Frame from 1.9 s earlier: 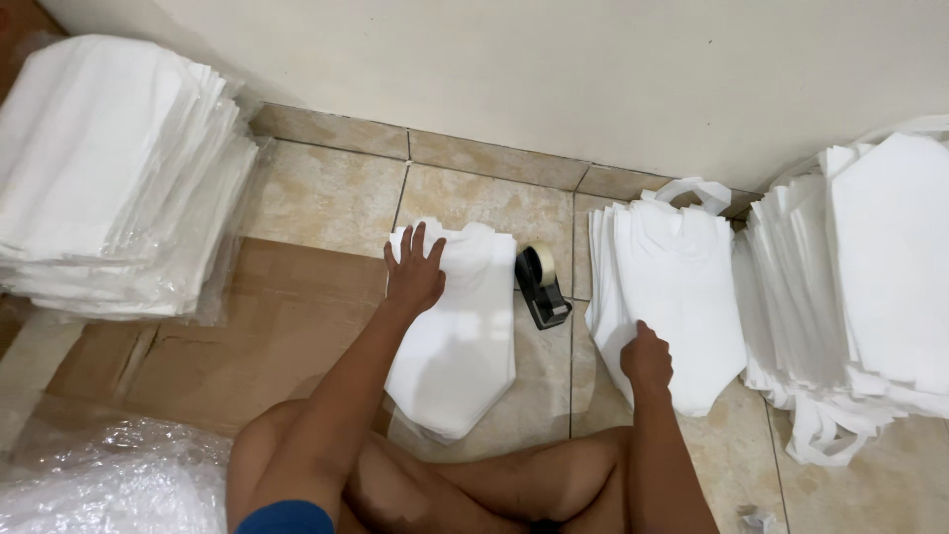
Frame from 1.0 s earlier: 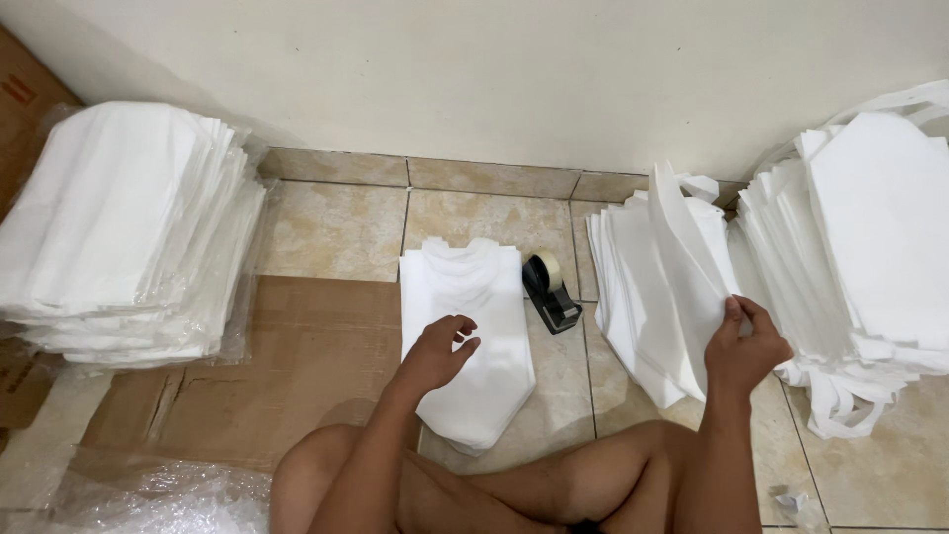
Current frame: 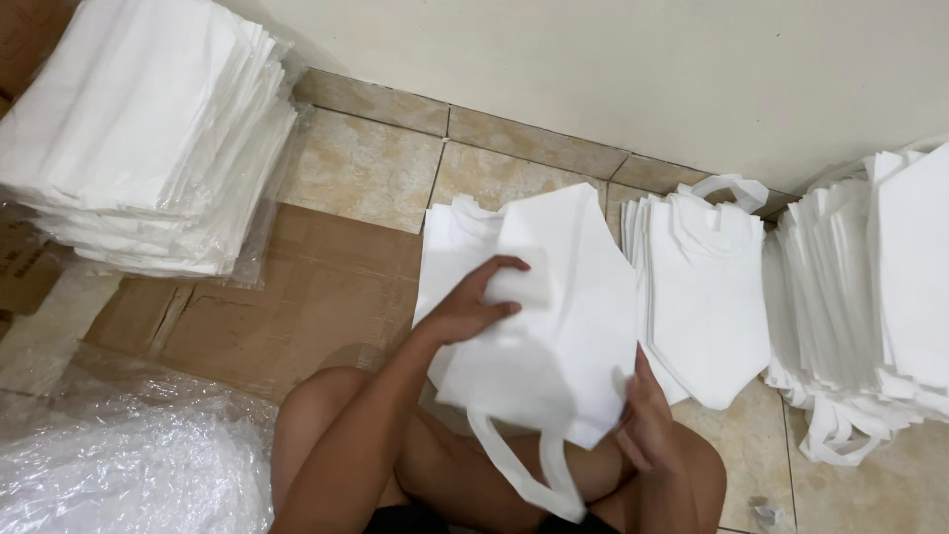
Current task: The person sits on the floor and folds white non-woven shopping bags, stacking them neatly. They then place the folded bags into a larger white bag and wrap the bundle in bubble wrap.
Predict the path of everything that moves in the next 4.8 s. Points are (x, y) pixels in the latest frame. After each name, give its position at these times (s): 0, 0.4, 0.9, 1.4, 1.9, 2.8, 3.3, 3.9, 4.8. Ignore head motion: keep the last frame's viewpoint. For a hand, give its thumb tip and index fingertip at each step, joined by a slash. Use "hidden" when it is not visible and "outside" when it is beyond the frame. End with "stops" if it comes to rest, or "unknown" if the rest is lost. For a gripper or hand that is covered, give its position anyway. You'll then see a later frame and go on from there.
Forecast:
white non-woven bag: (546, 319) (494, 249) (484, 273) (486, 270) (487, 275) stops
white non-woven bag: (707, 301) (707, 301) (707, 301) (707, 301) (707, 301) (707, 301) (734, 311) (740, 304) (704, 360)
left hand: (516, 308)/(526, 271) (449, 245)/(434, 215) (434, 295)/(437, 265) (443, 308)/(451, 290) (439, 313)/(445, 300) (440, 401)/(450, 315) (437, 398)/(448, 311) (437, 401)/(450, 313) (441, 366)/(446, 312)
right hand: (647, 367)/(627, 332) (549, 283)/(568, 259) (526, 328)/(533, 310) (527, 332)/(526, 313) (501, 349)/(491, 334) (642, 316)/(651, 303) (665, 333)/(679, 319) (734, 330)/(737, 328) (855, 374)/(817, 355)

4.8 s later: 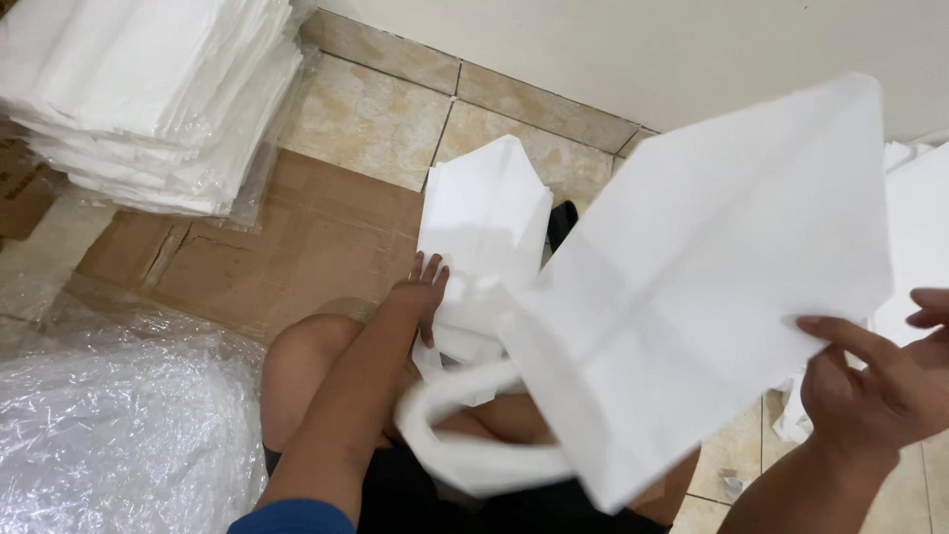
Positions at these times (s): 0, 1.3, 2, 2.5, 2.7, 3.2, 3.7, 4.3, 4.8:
white non-woven bag: (704, 289) (491, 249) (484, 241) (487, 236) (488, 236) (489, 237) stops
left hand: (435, 320)/(444, 269) (422, 270)/(431, 260) (425, 280)/(432, 249) (423, 278)/(433, 257) (425, 279)/(439, 260) (437, 283)/(433, 274) (442, 358)/(443, 270) stops
right hand: (842, 336)/(809, 313) (549, 279)/(538, 261) (534, 270)/(528, 253) (501, 302)/(514, 270) (502, 302)/(508, 283) (492, 342)/(487, 303) (557, 325)/(546, 314) (647, 308)/(668, 295) (677, 308)/(680, 299)

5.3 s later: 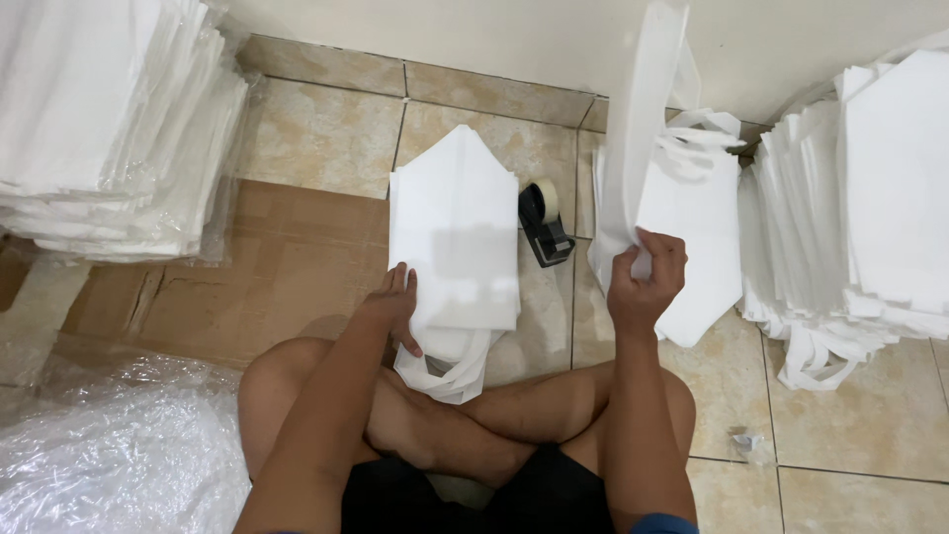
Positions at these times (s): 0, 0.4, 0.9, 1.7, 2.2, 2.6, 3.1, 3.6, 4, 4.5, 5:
white non-woven bag: (644, 141) (513, 265) (463, 262) (453, 235) (453, 232) (453, 228) (458, 234) stops
white non-woven bag: (691, 237) (691, 237) (691, 237) (691, 237) (691, 237) (691, 237) (691, 237) (691, 237) (684, 246) (690, 243) (682, 218)
left hand: (422, 361)/(412, 272) (407, 352)/(412, 271) (415, 348)/(409, 264) (398, 283)/(405, 279) (401, 305)/(406, 272) (405, 294)/(408, 286) (412, 356)/(410, 292) (421, 361)/(418, 286) stops
right hand: (637, 248)/(637, 232) (598, 247)/(596, 252) (531, 306)/(516, 293) (481, 279)/(503, 238) (473, 278)/(502, 243) (472, 306)/(471, 296) (458, 373)/(471, 365) (614, 265)/(644, 244) (630, 274)/(639, 262) (658, 264)/(661, 256) (703, 236)/(712, 225)

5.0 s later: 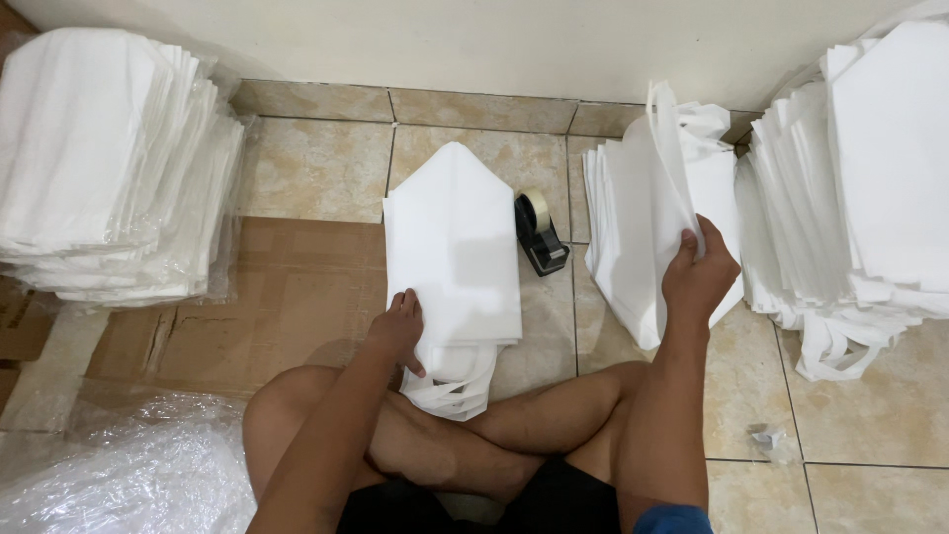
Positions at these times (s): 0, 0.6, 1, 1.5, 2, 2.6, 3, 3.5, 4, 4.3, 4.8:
white non-woven bag: (670, 215) (565, 160) (484, 265) (432, 242) (451, 226) (454, 247) stops
left hand: (420, 379)/(415, 303) (423, 377)/(416, 301) (429, 379)/(419, 332) (428, 373)/(423, 321) (418, 356)/(420, 300) (394, 283)/(399, 280) (402, 304)/(407, 289) (406, 307)/(406, 302) (428, 363)/(410, 295) stops
right hand: (691, 231)/(700, 219) (622, 248)/(626, 238) (566, 245)/(559, 248) (469, 291)/(485, 267) (516, 278)/(504, 265) (519, 298)/(506, 286) (503, 300)/(500, 282) (495, 307)/(498, 283) (476, 359)/(477, 346) (476, 352)/(475, 339) (594, 270)/(600, 262)

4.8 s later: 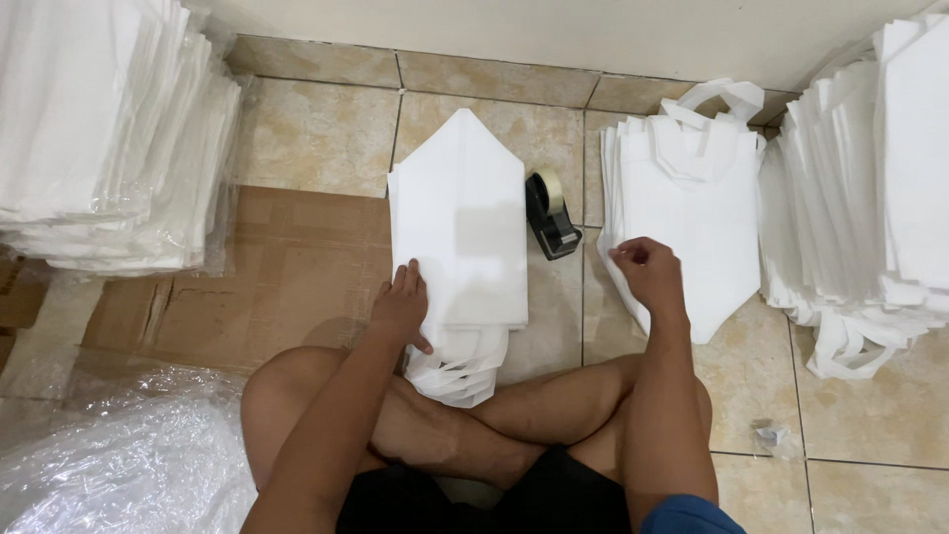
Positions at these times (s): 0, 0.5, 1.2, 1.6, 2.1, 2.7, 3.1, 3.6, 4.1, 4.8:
white non-woven bag: (691, 230) (692, 232) (688, 205) (562, 153) (523, 246) (471, 228) (465, 224) (458, 218) (459, 214) (458, 222)
left hand: (429, 355)/(419, 277) (430, 356)/(420, 280) (430, 354)/(419, 278) (431, 354)/(421, 279) (431, 353)/(421, 278) (433, 327)/(438, 264) (396, 291)/(403, 276) (396, 272)/(396, 268) (401, 280)/(389, 254) (406, 284)/(406, 280)
right hand: (607, 261)/(613, 253) (627, 265)/(646, 246) (687, 235)/(703, 218) (606, 235)/(589, 244) (601, 241)/(590, 220) (525, 265)/(519, 264) (522, 263)/(514, 250) (506, 269)/(505, 241) (510, 272)/(502, 244) (507, 290)/(504, 278)

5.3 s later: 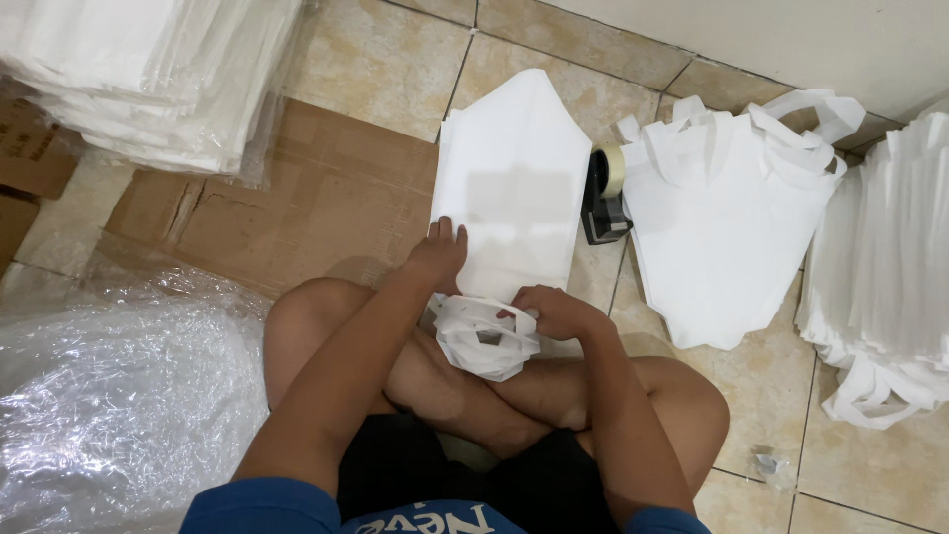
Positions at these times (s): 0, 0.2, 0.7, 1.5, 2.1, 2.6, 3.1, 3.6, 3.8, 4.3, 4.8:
white non-woven bag: (722, 227) (722, 227) (722, 227) (720, 211) (805, 201) (506, 206) (498, 186) (517, 183) (511, 189) stops
left hand: (459, 299)/(460, 228) (452, 305)/(464, 238) (462, 343)/(463, 253) (458, 345)/(462, 250) (459, 346)/(463, 249) (459, 342)/(465, 250) (461, 339)/(471, 262) (456, 320)/(466, 258) (441, 263)/(461, 242) (447, 249)/(443, 221) (446, 239)/(434, 215)
right hand: (526, 327)/(503, 322) (525, 317)/(509, 310) (563, 283)/(561, 277) (729, 262)/(738, 253) (743, 237)/(791, 220) (576, 212)/(553, 228) (538, 237)/(550, 216) (577, 245)/(569, 216) (576, 243)/(567, 218) (569, 242)/(562, 220) (574, 237)/(573, 213)

